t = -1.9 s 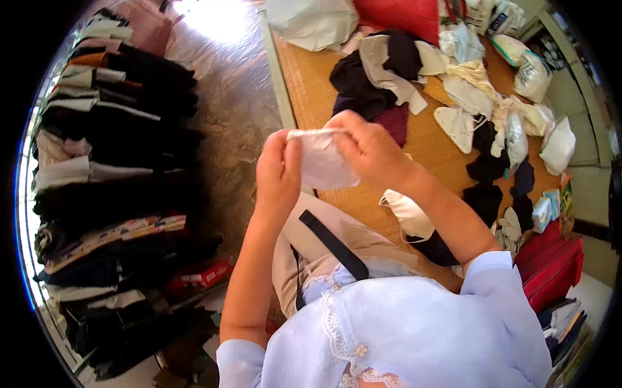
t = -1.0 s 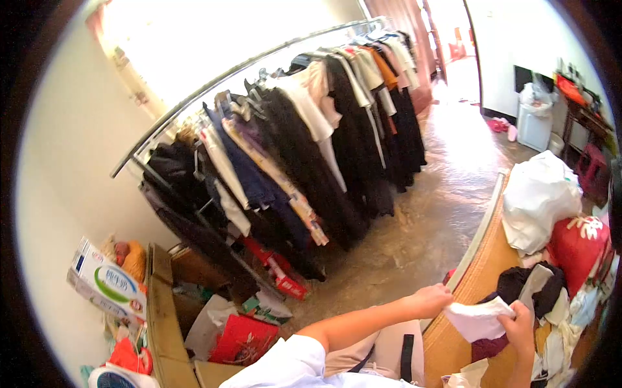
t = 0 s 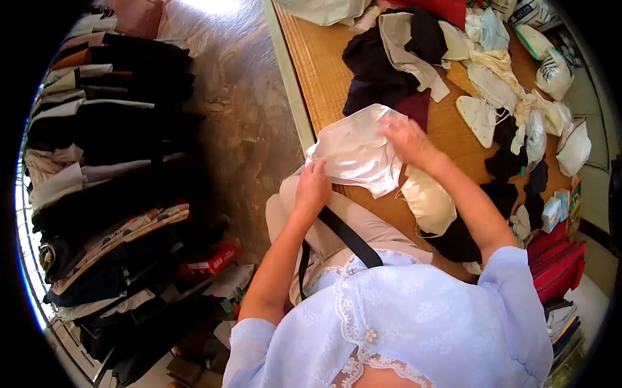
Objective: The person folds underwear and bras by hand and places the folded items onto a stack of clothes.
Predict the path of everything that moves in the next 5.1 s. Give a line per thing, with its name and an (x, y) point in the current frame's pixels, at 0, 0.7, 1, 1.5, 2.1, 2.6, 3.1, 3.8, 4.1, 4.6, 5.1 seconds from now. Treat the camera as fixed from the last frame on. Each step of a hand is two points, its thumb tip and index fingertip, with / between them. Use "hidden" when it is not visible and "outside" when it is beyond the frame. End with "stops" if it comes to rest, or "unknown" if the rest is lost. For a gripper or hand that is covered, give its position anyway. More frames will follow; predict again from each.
white satin underwear: (358, 150) (358, 142) (357, 139) (361, 136) (356, 145) (355, 142) (381, 121) (379, 143) (360, 154) (352, 152) (352, 152)
smooth cream bra: (428, 201) (428, 201) (428, 201) (428, 201) (428, 201) (428, 201) (428, 201) (426, 193) (428, 193) (425, 197) (462, 224)
left hand: (324, 176)/(325, 164) (311, 137)/(304, 136) (311, 141)/(293, 126) (313, 146)/(304, 150) (306, 161)/(302, 162) (306, 164)/(301, 164) (395, 142)/(389, 133) (362, 149)/(358, 143) (345, 158)/(333, 147) (390, 207)/(406, 183) (439, 232)/(462, 220)
right hand: (393, 143)/(384, 136) (401, 113)/(402, 103) (387, 140)/(382, 123) (368, 189)/(365, 157) (377, 166)/(377, 168) (359, 176)/(358, 153) (363, 184)/(366, 164) (447, 197)/(461, 187) (439, 199)/(455, 177) (427, 221)/(426, 207) (493, 250)/(500, 233)

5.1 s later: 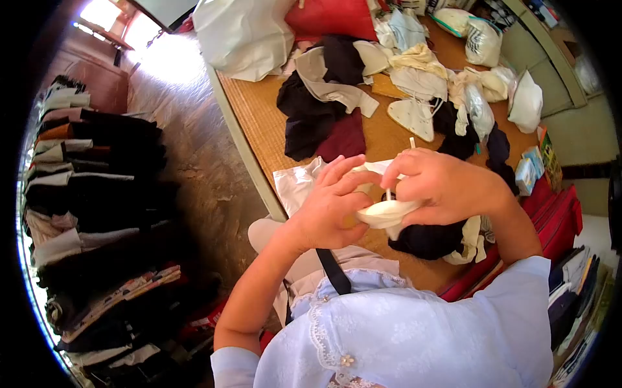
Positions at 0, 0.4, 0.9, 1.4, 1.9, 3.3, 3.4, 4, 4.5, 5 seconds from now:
smooth cream bra: (387, 211) (365, 212) (366, 213) (347, 188) (313, 183) (310, 181) (303, 180) stops
ribbed cream bra: (470, 241) (470, 241) (470, 241) (470, 241) (470, 241) (534, 97) (521, 87) (425, 141) (359, 203) (351, 200)
left hand: (360, 225)/(373, 206) (346, 195)/(350, 177) (344, 203)/(346, 183) (336, 199)/(292, 160) (287, 204)/(284, 201) (290, 193)/(279, 177) (299, 192)/(288, 174) (370, 204)/(370, 180) (334, 216)/(341, 204) (318, 208)/(318, 195)
right hand: (414, 222)/(412, 203) (402, 153)/(402, 133) (381, 161)/(344, 175) (364, 191)/(355, 178) (351, 187)/(353, 173) (552, 101)/(540, 87) (543, 92)/(530, 76) (449, 104)/(427, 95) (413, 167)/(407, 148) (382, 164)/(379, 161)

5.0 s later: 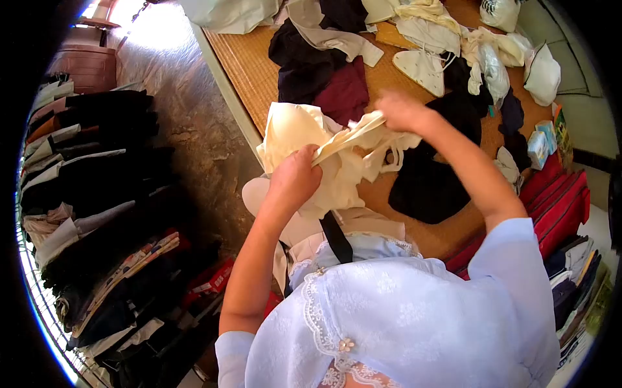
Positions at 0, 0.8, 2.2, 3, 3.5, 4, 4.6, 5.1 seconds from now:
ribbed cream bra: (352, 157) (342, 157) (305, 134) (296, 127) stops
black bra with thin straps: (428, 188) (428, 188) (428, 188) (428, 189) (407, 162) (388, 149) (353, 160) (328, 170)
left hand: (313, 166)/(313, 151) (321, 154)/(327, 147) (259, 144)/(258, 143) (346, 192)/(336, 157) (381, 148)/(373, 130) (328, 151)/(348, 127) (360, 153)/(356, 119) (335, 164)/(336, 132)
right hand: (388, 116)/(384, 113) (366, 154)/(361, 134) (303, 170)/(290, 160) (444, 173)/(450, 169) (458, 148)/(435, 127) (450, 140)/(430, 125) (405, 152)/(385, 137) (368, 184)/(357, 165)

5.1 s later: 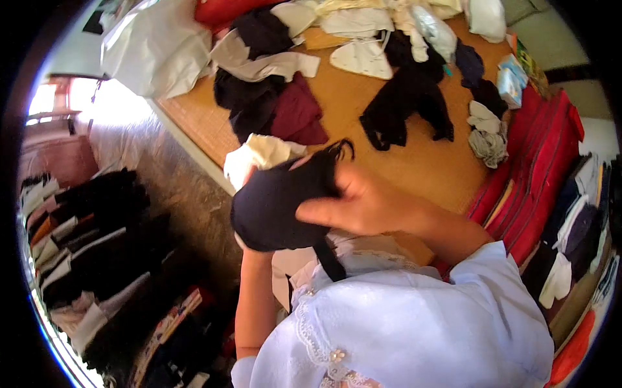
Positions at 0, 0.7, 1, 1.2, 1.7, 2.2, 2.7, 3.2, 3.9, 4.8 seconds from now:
ribbed cream bra: (258, 155) (258, 155) (258, 155) (258, 155) (258, 155) (258, 155) (258, 155) (258, 155) (258, 155) (252, 141)
black bra with thin straps: (282, 204) (224, 176) (200, 185) (204, 183) (207, 200) (220, 148) (263, 147) (260, 188) (248, 173) (249, 174)
right hand: (299, 214)/(289, 197) (252, 57)/(261, 27) (286, 103)/(273, 89) (279, 111)/(256, 94) (225, 171)/(147, 176) (186, 99)/(184, 90) (199, 82)/(191, 79) (293, 213)/(276, 201) (277, 187)/(265, 177) (255, 174)/(261, 163)

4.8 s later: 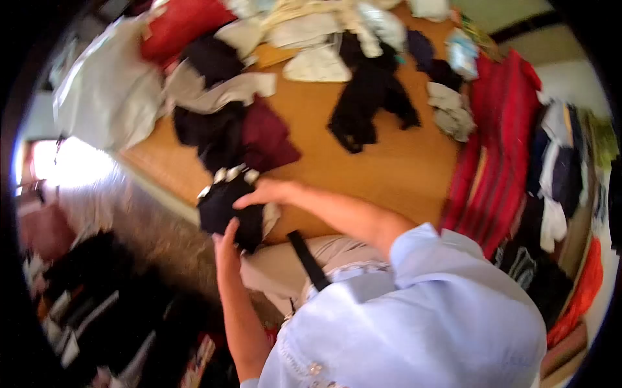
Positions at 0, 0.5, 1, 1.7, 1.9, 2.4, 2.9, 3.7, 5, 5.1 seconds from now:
white satin underwear: (270, 215) (372, 192) (499, 164) (523, 207) (521, 208) (517, 208) (517, 214) stops
ribbed cream bra: (231, 175) (319, 223) hidden hidden hidden hidden hidden hidden hidden hidden
black bra with thin straps: (231, 209) (236, 226) (499, 122) (540, 211) (539, 212) (537, 212) (536, 216) (534, 222) stops
black bra with wide straps: (369, 102) (369, 102) (369, 102) (369, 102) (369, 102) (369, 102) (369, 102) (369, 102) (321, 187) (319, 192)
left hand: (235, 222)/(226, 218) (231, 238)/(237, 224) (316, 203)/(309, 184) (267, 213)/(261, 205) (266, 212)/(262, 206) (262, 211)/(259, 205) (262, 212)/(261, 208) (262, 214)/(260, 210) (240, 202)/(254, 179) (242, 202)/(257, 183)
right hand: (240, 208)/(241, 195) (239, 229)/(236, 206) (513, 131)/(509, 113) (541, 221)/(532, 226) (536, 226)/(528, 232) (519, 220)/(521, 220) (532, 171)/(535, 173) (455, 107)/(456, 90) (351, 156)/(347, 158) (359, 168)/(346, 170)

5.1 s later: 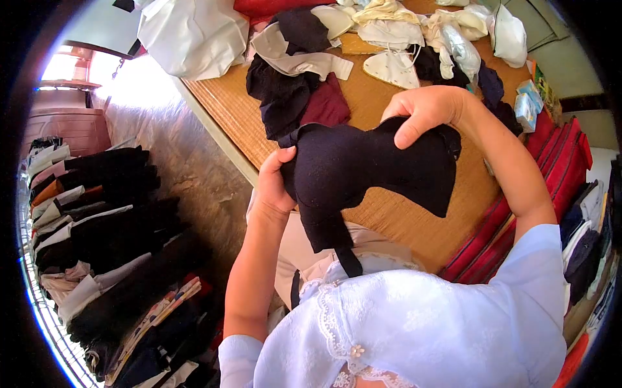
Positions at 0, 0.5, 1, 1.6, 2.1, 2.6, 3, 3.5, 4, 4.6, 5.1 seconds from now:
black bra with wide straps: (360, 170) (315, 227) (348, 161) (380, 153) (587, 190) (566, 297) (543, 282) hidden hidden hidden hidden
dark navy garment: (302, 30) (302, 30) (302, 30) (302, 30) (302, 30) (302, 30) (302, 30) (302, 30) (301, 24) (336, 74) (333, 67)
beige bra: (296, 61) (296, 61) (296, 61) (296, 61) (296, 61) (296, 61) (296, 61) (296, 61) (296, 61) (296, 61) (301, 108)
left hand: (291, 149)/(310, 140) (310, 161)/(311, 144) (264, 169)/(297, 138) (328, 161)/(327, 140) (303, 178)/(304, 172) (299, 176)/(301, 172) (298, 177)/(299, 174) (301, 179)/(301, 175) (292, 204)/(290, 199) (297, 195)/(295, 192) (299, 199)/(295, 195)
right hand: (400, 149)/(389, 151) (382, 227)/(380, 214) (374, 123)/(378, 109) (422, 134)/(424, 112) (609, 204)/(606, 202) unknown

